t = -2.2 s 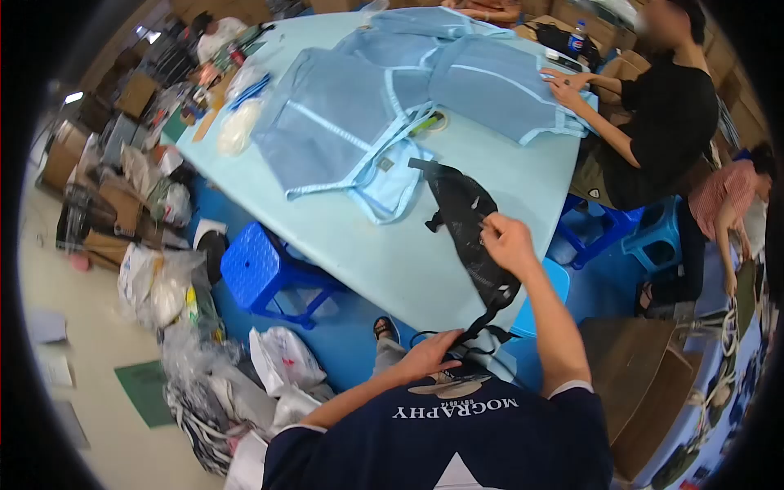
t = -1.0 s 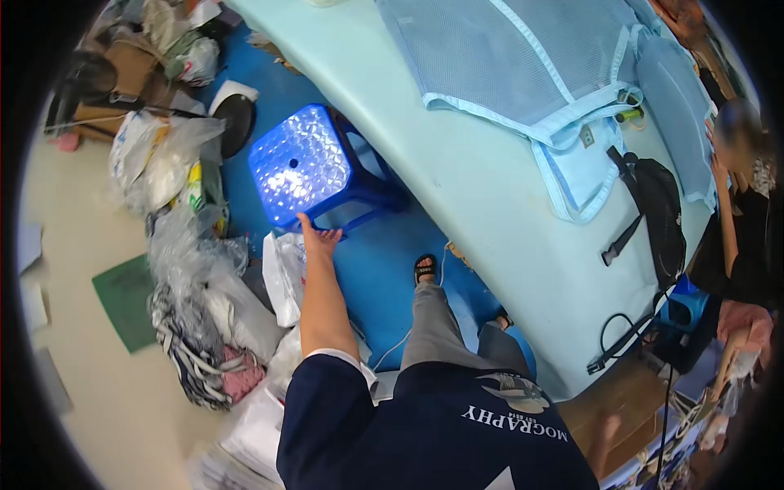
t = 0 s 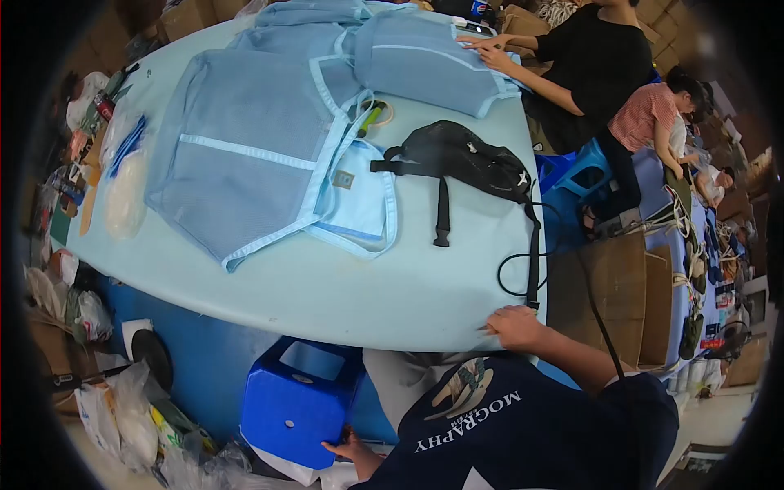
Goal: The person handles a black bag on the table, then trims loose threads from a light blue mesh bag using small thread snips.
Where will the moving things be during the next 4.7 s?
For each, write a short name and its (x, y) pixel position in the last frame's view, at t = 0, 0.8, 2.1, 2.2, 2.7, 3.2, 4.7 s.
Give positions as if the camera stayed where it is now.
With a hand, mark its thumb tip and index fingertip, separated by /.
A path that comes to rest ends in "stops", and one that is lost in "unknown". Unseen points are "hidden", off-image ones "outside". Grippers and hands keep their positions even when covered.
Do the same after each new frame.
dark blue plastic stool: (298, 402) (285, 418) hidden hidden hidden hidden hidden
light blue mesh bag: (257, 159) (257, 159) (252, 145) (255, 148) (256, 164) (255, 213) (256, 225)
small thread snips: (490, 328) hidden (335, 222) (331, 223) (322, 234) (372, 314) (267, 327)
left hand: (320, 441)/(327, 428) (337, 429)/(319, 444) (260, 313)/(256, 311) (259, 322)/(256, 321) (237, 338)/(239, 339) (210, 309)/(218, 304) (246, 341)/(238, 332)
right hand: (494, 332)/(494, 328) (450, 311)/(452, 308) (321, 218)/(337, 217) (316, 220)/(334, 218) (315, 237)/(321, 238) (356, 309)/(356, 310) (255, 327)/(255, 319)

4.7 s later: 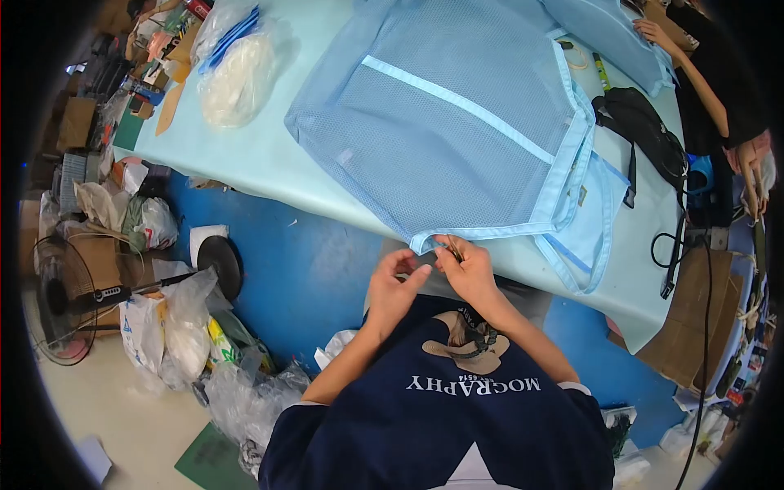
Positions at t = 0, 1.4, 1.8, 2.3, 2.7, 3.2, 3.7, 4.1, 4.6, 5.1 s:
small thread snips: (454, 251) (439, 261) (461, 267) (466, 252) (483, 228) (488, 201) (505, 244) (479, 260) (468, 256) (466, 256)
left hand: (423, 265)/(409, 253) (425, 261)/(430, 264) (420, 256)/(406, 244) (416, 239)/(416, 230) (435, 245)/(435, 238) (442, 226)/(443, 219) (425, 215)/(430, 208) stops
right hand: (440, 249)/(436, 239) (440, 268)/(445, 260) (453, 270)/(457, 257) (445, 247)/(454, 249) (461, 223)/(477, 231) (465, 205)/(470, 211) (480, 244)/(487, 233) (464, 263)/(476, 258) (459, 261)/(470, 263) (457, 260)/(466, 267)

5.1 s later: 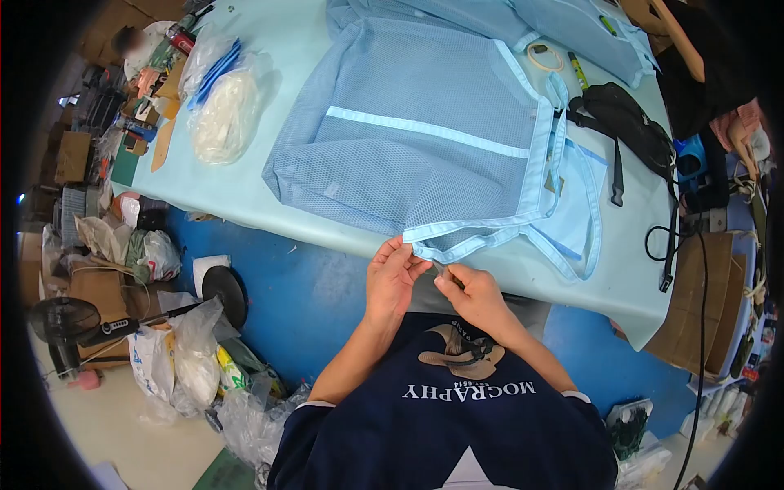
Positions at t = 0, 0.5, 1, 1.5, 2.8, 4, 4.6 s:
light blue mesh bag: (428, 143) (428, 144) (428, 143) (427, 144) (428, 144) (450, 144) (457, 142)
small thread snips: (450, 276) (452, 277) (449, 270) (439, 266) (462, 256) (580, 231) (588, 263)
left hand: (404, 244)/(409, 238) (405, 245)/(409, 238) (407, 249)/(411, 242) (412, 252)/(413, 247) (420, 255)/(418, 248) (414, 260)/(421, 246) (470, 252)/(473, 231)
right hand: (441, 280)/(451, 286) (440, 281)/(447, 285) (443, 280)/(453, 278) (436, 276)/(450, 269) (446, 258)/(448, 263) (567, 229)/(574, 219) (582, 257)/(588, 252)

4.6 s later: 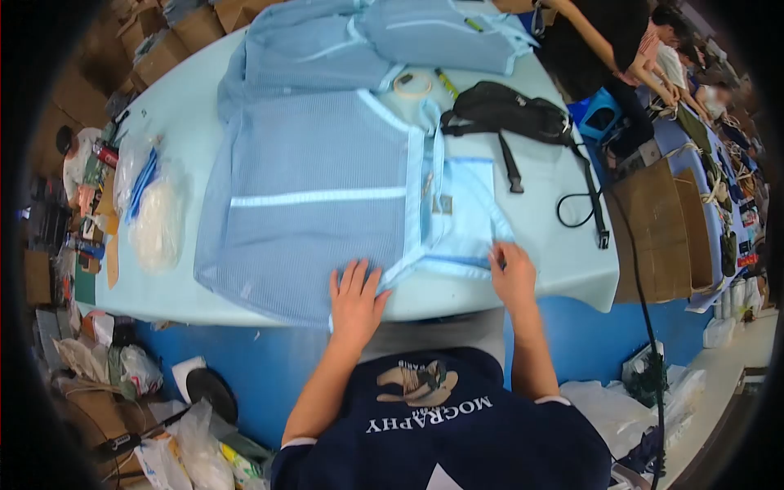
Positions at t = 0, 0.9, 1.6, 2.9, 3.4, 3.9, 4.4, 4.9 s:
light blue mesh bag: (337, 200) (294, 226) (301, 223) (284, 235) (290, 230) (286, 229) (269, 231) (270, 231)
small thread snips: (501, 258) (444, 276) (482, 263) (428, 196) (481, 260) (503, 265) (432, 314) (405, 233)
left hand: (381, 292)/(376, 273) (353, 299)/(347, 287) (322, 311)/(316, 304) (322, 337)/(338, 323) (373, 247)/(374, 224) (378, 203)/(389, 192) (327, 186)/(329, 181) (296, 193)/(312, 198)
right hand: (493, 256)/(498, 249) (429, 277)/(433, 267) (466, 257)/(467, 252) (420, 204)/(425, 197) (469, 233)/(464, 221) (492, 256)/(486, 254) (415, 305)/(406, 301) (390, 232)/(390, 223)

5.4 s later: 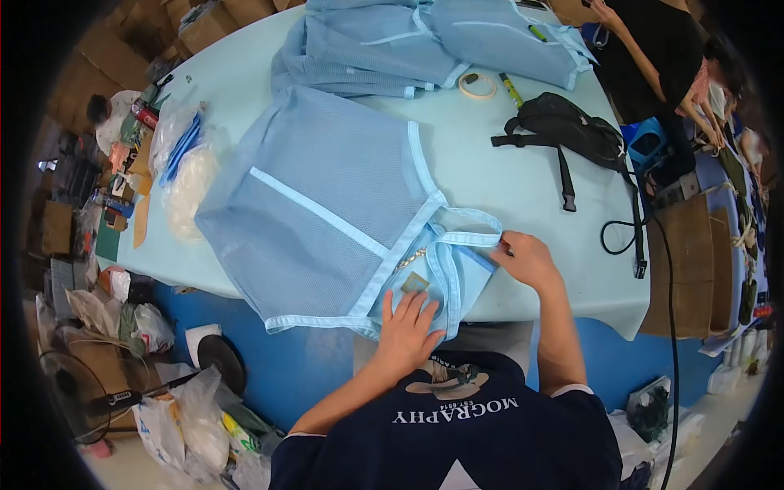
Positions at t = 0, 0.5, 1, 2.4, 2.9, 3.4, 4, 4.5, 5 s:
small thread snips: (506, 249) (500, 212) (452, 203) stops
left hand: (438, 330)/(434, 305) (426, 314)/(424, 304) (424, 221)/(426, 208) (424, 210)/(422, 206) stops
right hand: (497, 253)/(502, 248) (488, 211)/(492, 212) (442, 211)/(446, 209) (442, 206)/(440, 204) (441, 202)/(442, 206) stops

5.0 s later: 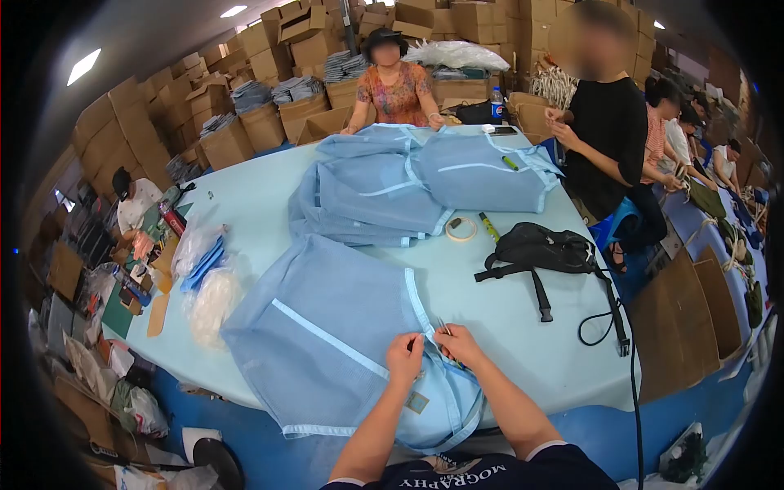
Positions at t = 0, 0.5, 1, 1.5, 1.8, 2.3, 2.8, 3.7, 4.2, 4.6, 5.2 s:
light blue mesh bag: (341, 342) (343, 344) (346, 346) (345, 345) (344, 345) (347, 346) (346, 346) (347, 344) (346, 346) (354, 351) (341, 359)
small thread snips: (447, 334) (446, 335) (446, 333) (447, 333) (447, 334) (447, 334) (447, 333) (485, 326) (494, 339) stops
left hand: (420, 338)/(417, 338) (420, 338)/(418, 338) (419, 336)/(418, 337) (412, 334)/(416, 339) (413, 335)/(417, 339) (411, 335)/(416, 340) (411, 335)/(416, 340) (412, 334)/(416, 339) (413, 337)/(416, 341) (295, 341)/(266, 334) (262, 381)/(227, 384)
right hand: (435, 336)/(436, 341) (435, 334)/(438, 340) (435, 334)/(437, 339) (437, 335)/(438, 342) (435, 335)/(437, 340) (436, 336)/(438, 339) (437, 336)/(438, 339) (477, 333)/(486, 320) (472, 385)/(476, 373) (479, 407)/(493, 388) (457, 395)/(472, 370)

